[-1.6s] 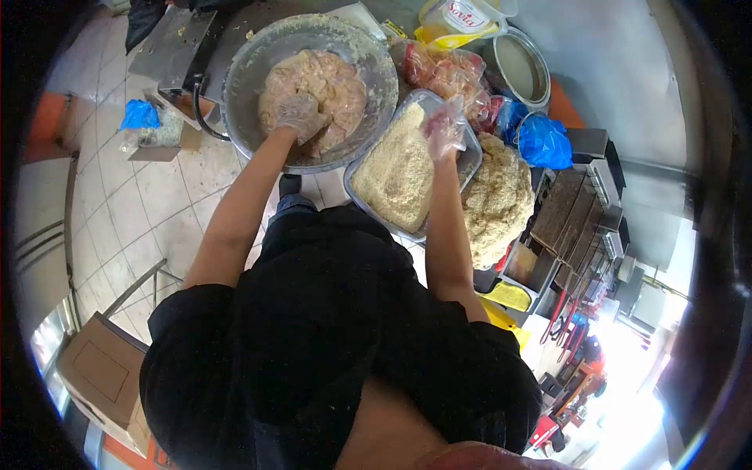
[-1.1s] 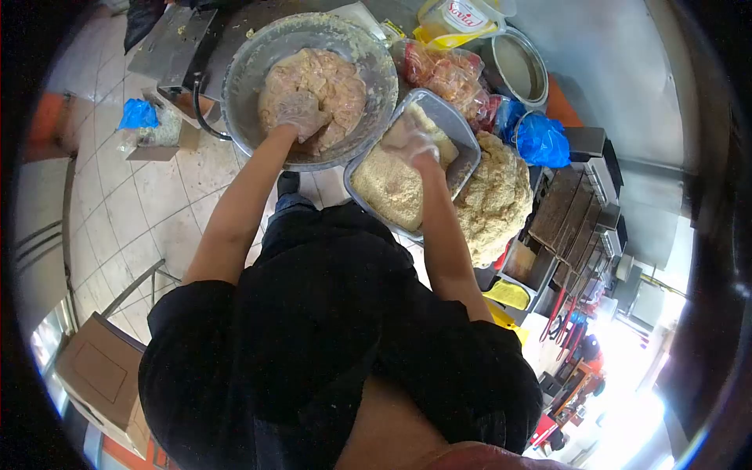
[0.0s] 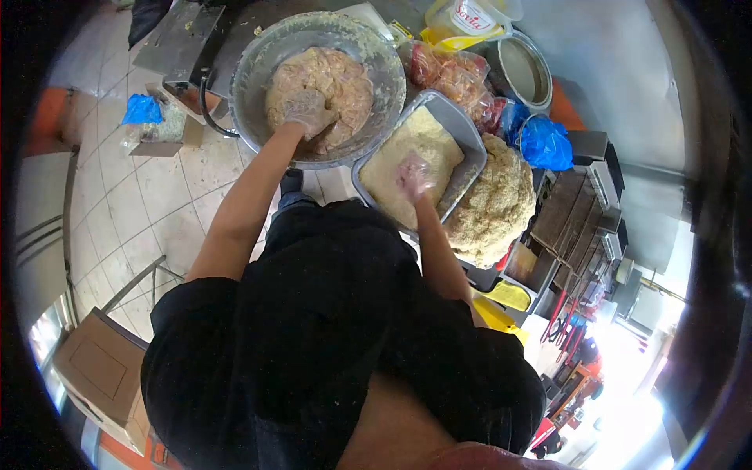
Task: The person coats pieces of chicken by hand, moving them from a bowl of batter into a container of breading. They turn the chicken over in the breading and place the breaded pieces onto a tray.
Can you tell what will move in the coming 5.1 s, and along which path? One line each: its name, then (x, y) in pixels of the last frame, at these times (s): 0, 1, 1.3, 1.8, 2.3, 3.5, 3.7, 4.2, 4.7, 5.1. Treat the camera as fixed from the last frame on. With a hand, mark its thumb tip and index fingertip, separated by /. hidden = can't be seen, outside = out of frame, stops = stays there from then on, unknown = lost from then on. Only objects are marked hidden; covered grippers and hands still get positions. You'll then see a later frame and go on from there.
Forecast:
chicken piece: hidden hidden hidden (437, 154) (484, 167) (502, 164) hidden hidden hidden hidden
chicken piece: hidden hidden hidden hidden hidden (345, 73) (377, 76) (418, 158) (403, 167) hidden
left hand: (334, 115)/(319, 107) (332, 93)/(324, 87) (322, 109)/(321, 105) (315, 118)/(306, 114) (327, 109)/(320, 106) (350, 84)/(354, 63) (388, 85)/(394, 68) (437, 165)/(437, 162) (367, 115)/(371, 95) (338, 136)/(325, 106)
right hand: (421, 153)/(410, 162) (427, 145)/(434, 143) (419, 165)/(432, 162) (423, 156)/(433, 148) (511, 173)/(507, 147) (484, 168)/(498, 153) (397, 186)/(410, 151) (434, 169)/(439, 163) (435, 156)/(437, 146) (423, 181)/(429, 142)

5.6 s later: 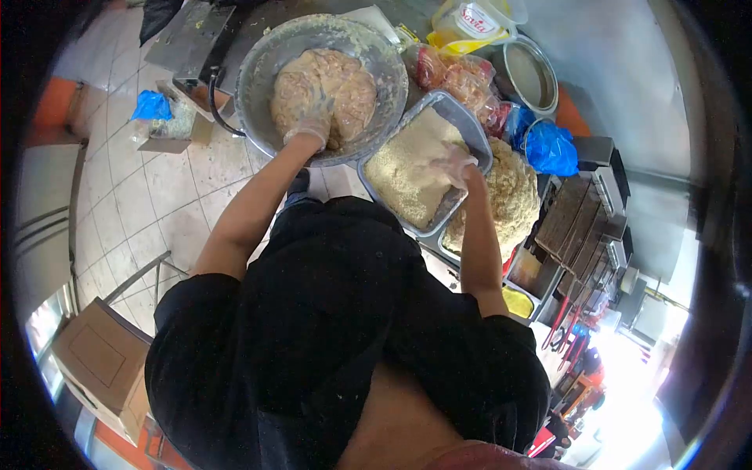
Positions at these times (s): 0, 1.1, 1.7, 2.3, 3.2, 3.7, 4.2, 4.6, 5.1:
left hand: (327, 119)/(327, 101) (322, 130)/(321, 128) (327, 129)/(331, 107) (325, 128)/(324, 125) (327, 122)/(328, 109) (330, 128)/(331, 113) (329, 125)/(327, 119) (320, 121)/(325, 108) (328, 108)/(319, 102)
right hand: (432, 164)/(435, 148) (402, 167)/(413, 156) (432, 165)/(430, 148) (409, 157)/(414, 140) (443, 120)/(465, 111) (419, 144)/(439, 128) (417, 132)/(433, 115) (427, 152)/(432, 144) (421, 174)/(430, 161)

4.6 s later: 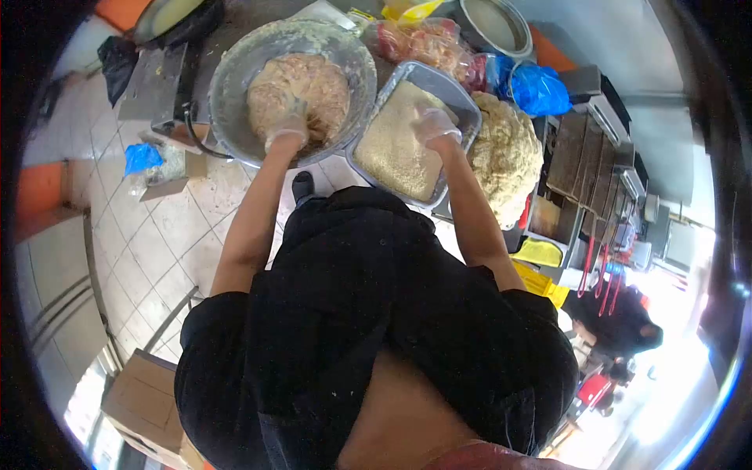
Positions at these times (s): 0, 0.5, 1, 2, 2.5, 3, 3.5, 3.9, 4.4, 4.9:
chicken piece: hidden (415, 147) (458, 131) (525, 192) (526, 180) hidden hidden hidden hidden hidden
chicken piece: hidden hidden hidden hidden hidden hidden hidden hidden (326, 74) (413, 153)
left hand: (300, 123)/(301, 110) (301, 109)/(292, 106) (336, 113)/(324, 110) (295, 102)/(291, 94) (285, 102)/(282, 96) (284, 98)/(283, 95) (282, 104)/(283, 96) (295, 106)/(295, 95) (331, 90)/(325, 71) (402, 158)/(399, 153)
right hand: (413, 123)/(416, 114) (412, 146)/(418, 131) (457, 132)/(456, 120) (532, 185)/(532, 185) (529, 176)/(541, 169) (405, 161)/(407, 131) (412, 141)/(413, 138) (407, 133)/(420, 110) (400, 141)/(407, 118) (435, 106)/(431, 109)

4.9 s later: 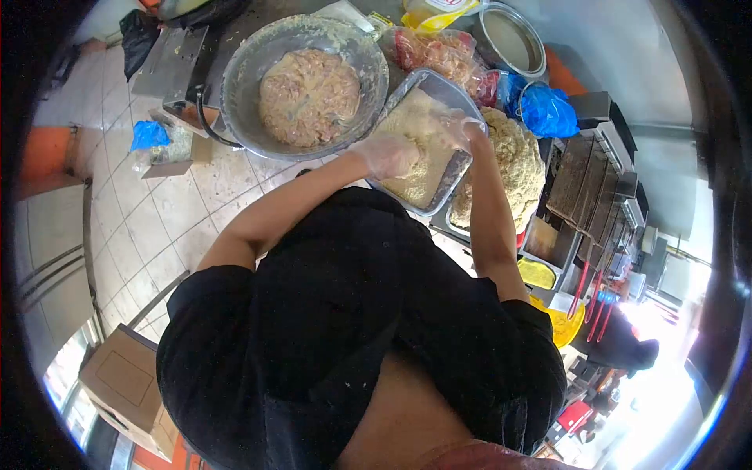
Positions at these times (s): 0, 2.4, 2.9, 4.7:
left hand: (405, 163)/(403, 158) (321, 112)/(322, 106) (309, 90)/(303, 92) (305, 126)/(300, 127)
right hand: (443, 117)/(439, 120) (402, 135)/(413, 130) (417, 154)/(421, 136) (401, 138)/(410, 104)

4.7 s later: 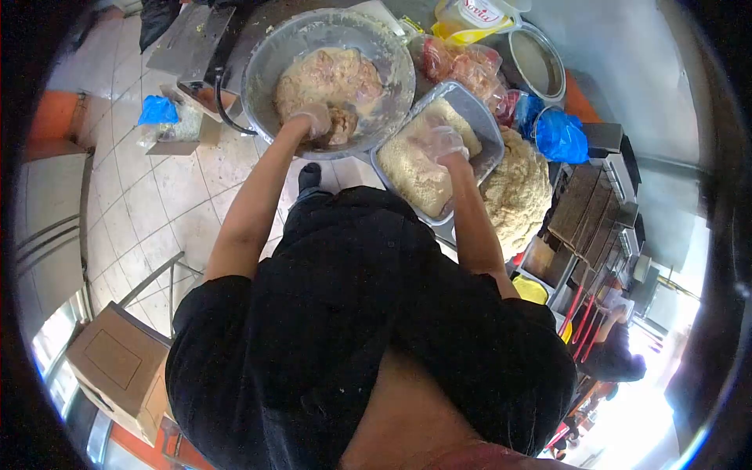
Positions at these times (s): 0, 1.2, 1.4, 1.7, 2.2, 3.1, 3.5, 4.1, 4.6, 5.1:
chicken piece: hidden hidden hidden hidden hidden (498, 158) (542, 166) hidden hidden hidden
chicken piece: hidden hidden hidden hidden hidden (332, 67) (415, 83) (422, 146) (424, 163) hidden
left hand: (325, 123)/(319, 124) (339, 118)/(322, 113) (336, 118)/(326, 116) (332, 112)/(318, 105) (332, 120)/(321, 110) (330, 81)/(335, 66) (452, 100)/(439, 96) (452, 161)/(446, 149) (331, 114)/(314, 107) (340, 120)/(337, 117)
right hand: (419, 148)/(432, 115) (444, 119)/(447, 104) (428, 121)/(440, 105) (472, 107)/(466, 113) (428, 131)/(437, 115) (499, 167)/(498, 151) (551, 174)/(552, 165) (456, 190)/(455, 154) (440, 164)/(450, 135) (444, 164)/(449, 160)

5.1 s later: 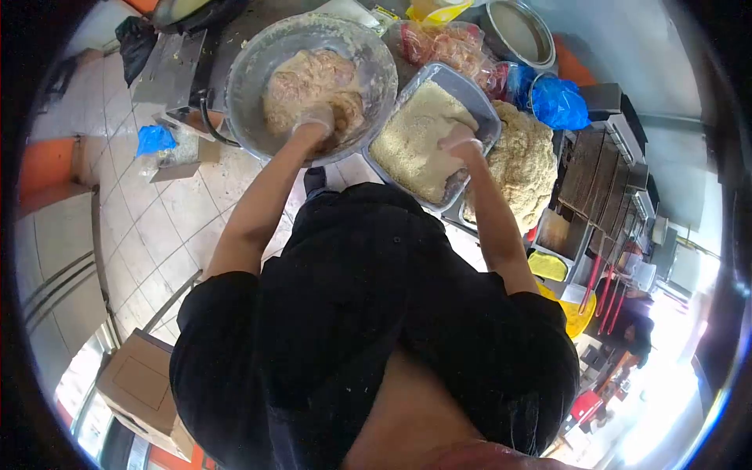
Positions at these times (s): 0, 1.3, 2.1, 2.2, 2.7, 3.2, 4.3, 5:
left hand: (328, 119)/(325, 117) (332, 111)/(324, 104) (319, 132)/(320, 126) (313, 134)/(319, 129) (321, 134)/(314, 131) (316, 128)/(311, 126) (314, 120)/(309, 121) (309, 107)/(302, 104)
right hand: (442, 148)/(446, 142) (424, 134)/(428, 111) (403, 120)/(415, 95) (409, 113)/(424, 95) (435, 117)/(437, 105) (419, 125)/(425, 117) (427, 101)/(420, 99) (443, 137)/(440, 125)

